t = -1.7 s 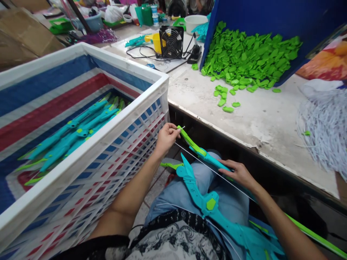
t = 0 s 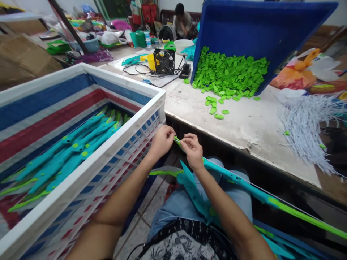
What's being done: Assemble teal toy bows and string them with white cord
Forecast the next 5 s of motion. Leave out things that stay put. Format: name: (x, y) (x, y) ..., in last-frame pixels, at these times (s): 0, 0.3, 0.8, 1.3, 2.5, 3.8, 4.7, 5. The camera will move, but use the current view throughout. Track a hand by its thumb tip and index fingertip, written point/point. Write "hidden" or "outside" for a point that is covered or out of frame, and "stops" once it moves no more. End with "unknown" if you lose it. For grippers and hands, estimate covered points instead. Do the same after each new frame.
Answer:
teal and green toy bow: (210, 212) (210, 212) (210, 212) (210, 212) (210, 212) (223, 236) (222, 232) (222, 233)
white cord: (239, 177) (181, 136) (205, 153) (234, 175) (245, 209) (177, 169) stops
white cord: hidden hidden hidden hidden hidden (221, 256) (203, 230) (204, 231)
left hand: (178, 134)/(178, 135) (182, 134)/(180, 135) (179, 135)/(176, 137) (185, 139)/(181, 139) (177, 151)/(178, 151) (189, 202)/(194, 207) (163, 159)/(163, 161) (163, 158)/(163, 160)
right hand: (181, 142)/(180, 143) (184, 136)/(182, 136) (180, 138)/(177, 133) (184, 138)/(182, 138) (183, 150)/(181, 152) (173, 183)/(169, 172) stops

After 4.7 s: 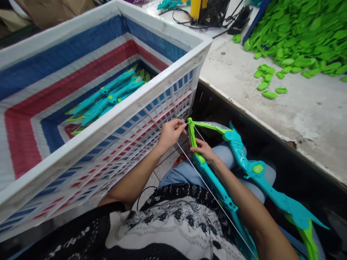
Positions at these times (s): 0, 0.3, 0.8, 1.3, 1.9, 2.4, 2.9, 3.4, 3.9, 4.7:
teal and green toy bow: (229, 204) (229, 204) (232, 208) (233, 207) (281, 247) hidden outside (271, 246) (268, 252) (273, 253)
white cord: (214, 195) (214, 195) (215, 193) (196, 119) (229, 204) (230, 206) (228, 197) (229, 200) (218, 197) (209, 201)
left hand: (187, 125)/(186, 127) (187, 124)/(187, 126) (193, 122)/(190, 121) (190, 125)/(188, 125) (201, 110)/(198, 110) (206, 116)/(199, 119) (198, 114)/(201, 115) (208, 122)/(206, 120) (205, 128)/(204, 130) (196, 131)/(194, 134)
right hand: (190, 150)/(189, 140) (190, 150)/(188, 139) (193, 132)/(192, 123) (207, 113)/(207, 116) (196, 126)/(193, 128) (203, 118)/(197, 112) (205, 117)/(198, 113) (208, 120)/(203, 121) (205, 126)/(202, 128) (201, 129)/(198, 131)

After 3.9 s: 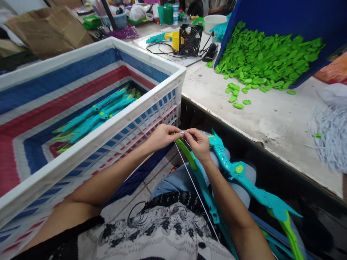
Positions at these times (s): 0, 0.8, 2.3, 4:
teal and green toy bow: (239, 170) (239, 170) (237, 174) (110, 134)
teal and green toy bow: (213, 213) (213, 217) (226, 184) (125, 144)
white cord: (180, 141) (180, 141) (272, 172) (96, 114)
white cord: (200, 195) (194, 202) (246, 164) (118, 116)
left hand: (185, 135)/(185, 137) (179, 138)/(178, 141) (227, 163)/(231, 159) (103, 141)/(108, 137)
right hand: (185, 133)/(183, 135) (184, 137)/(182, 138) (248, 185)/(252, 175) (132, 112)/(128, 100)

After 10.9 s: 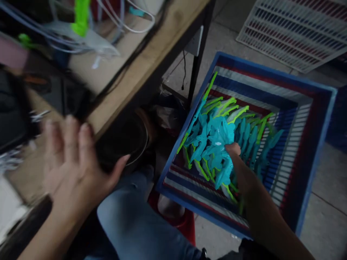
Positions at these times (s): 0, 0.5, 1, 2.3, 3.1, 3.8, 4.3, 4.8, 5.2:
teal and green toy bow: (222, 134) hidden outside outside outside outside outside outside outside
teal and green toy bow: (223, 155) (188, 206) outside outside stops

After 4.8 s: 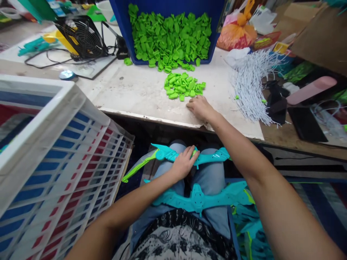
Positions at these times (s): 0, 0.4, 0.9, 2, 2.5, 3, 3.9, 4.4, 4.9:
teal and green toy bow: (195, 157) (200, 154) (200, 157) (197, 164) stops
teal and green toy bow: (197, 199) (197, 199) (197, 199) (197, 199) (196, 197) (198, 193) (196, 193) (198, 192) (196, 203)
small green plastic cap: (201, 110) (208, 114) (198, 157) (197, 162) stops
small green plastic cap: hidden hidden hidden hidden (201, 98) (201, 195) (196, 194) (199, 190) hidden
small green plastic cap: hidden hidden hidden hidden hidden hidden hidden (192, 97) (224, 116)
left hand: (193, 165)/(198, 152) (200, 159)/(197, 156) (201, 148)/(197, 152) (193, 179)/(200, 168) (194, 202)/(189, 189) (197, 191)/(197, 190) (199, 191)/(196, 183) (192, 199)/(199, 185) (199, 204)/(194, 199)
right hand: (189, 108)/(188, 110) (208, 118)/(208, 116) (200, 164)/(195, 159) (196, 102)/(194, 101) (199, 99)/(199, 96) (204, 202)/(198, 195) (197, 196)/(196, 179) (191, 98)/(191, 97) (225, 111)/(223, 112)

